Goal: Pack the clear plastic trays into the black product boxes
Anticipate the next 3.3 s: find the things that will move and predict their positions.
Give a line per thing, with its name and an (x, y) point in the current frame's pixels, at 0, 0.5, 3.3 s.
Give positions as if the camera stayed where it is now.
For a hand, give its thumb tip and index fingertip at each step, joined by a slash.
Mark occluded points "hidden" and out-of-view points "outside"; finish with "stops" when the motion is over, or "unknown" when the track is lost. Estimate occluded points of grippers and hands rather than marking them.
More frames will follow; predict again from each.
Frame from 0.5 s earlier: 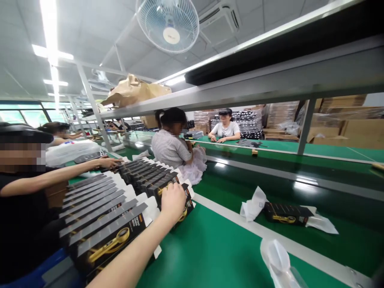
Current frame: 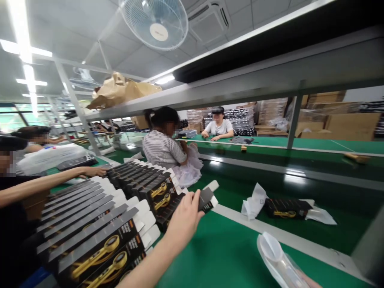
black product box: (202, 202) (270, 249) (289, 204)
left hand: (199, 212)/(199, 193) (243, 270)/(250, 243) unknown

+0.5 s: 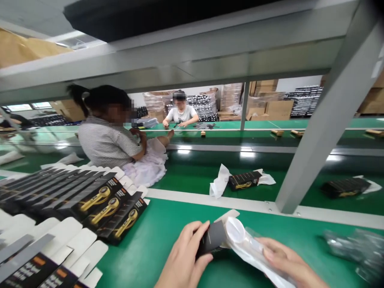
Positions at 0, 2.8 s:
black product box: (212, 237) (232, 183)

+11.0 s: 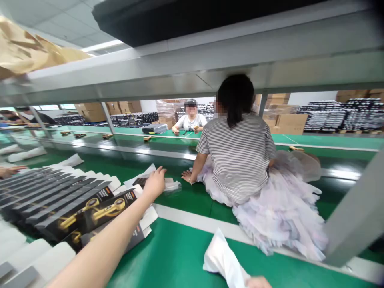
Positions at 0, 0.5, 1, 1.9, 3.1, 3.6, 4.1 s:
black product box: (144, 184) (155, 184) stops
clear plastic tray: (172, 187) (173, 191) (173, 191) (186, 186) hidden hidden hidden
product in white sleeve: hidden (230, 276) (159, 190) (175, 181) (196, 229) (237, 286) outside
left hand: (169, 176)/(168, 170) (222, 262)/(236, 276) (164, 183)/(160, 181) (178, 180)/(173, 177) (198, 212)/(201, 214) (253, 281)/(243, 266) outside/(258, 287)

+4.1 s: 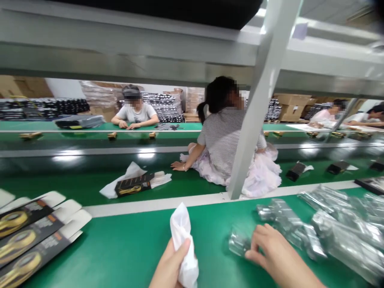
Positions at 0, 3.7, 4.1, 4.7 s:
black product box: hidden (97, 197) (163, 238) outside
clear plastic tray: (240, 242) hidden (215, 233) (231, 275)
product in white sleeve: (184, 246) hidden (209, 231) (225, 280)
left hand: (192, 238)/(188, 235) (95, 210)/(90, 196) (156, 262)/(157, 230) outside/(173, 269)

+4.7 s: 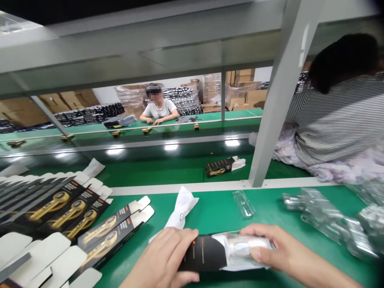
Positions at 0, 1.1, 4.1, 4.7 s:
black product box: (202, 254) (208, 235) (194, 168) (194, 168)
clear plastic tray: hidden hidden (259, 194) (202, 221)
product in white sleeve: (178, 214) (178, 214) (207, 219) (195, 214)
left hand: (198, 280)/(197, 235) (201, 260)/(197, 229) (208, 222)/(206, 211) (209, 244)/(204, 211)

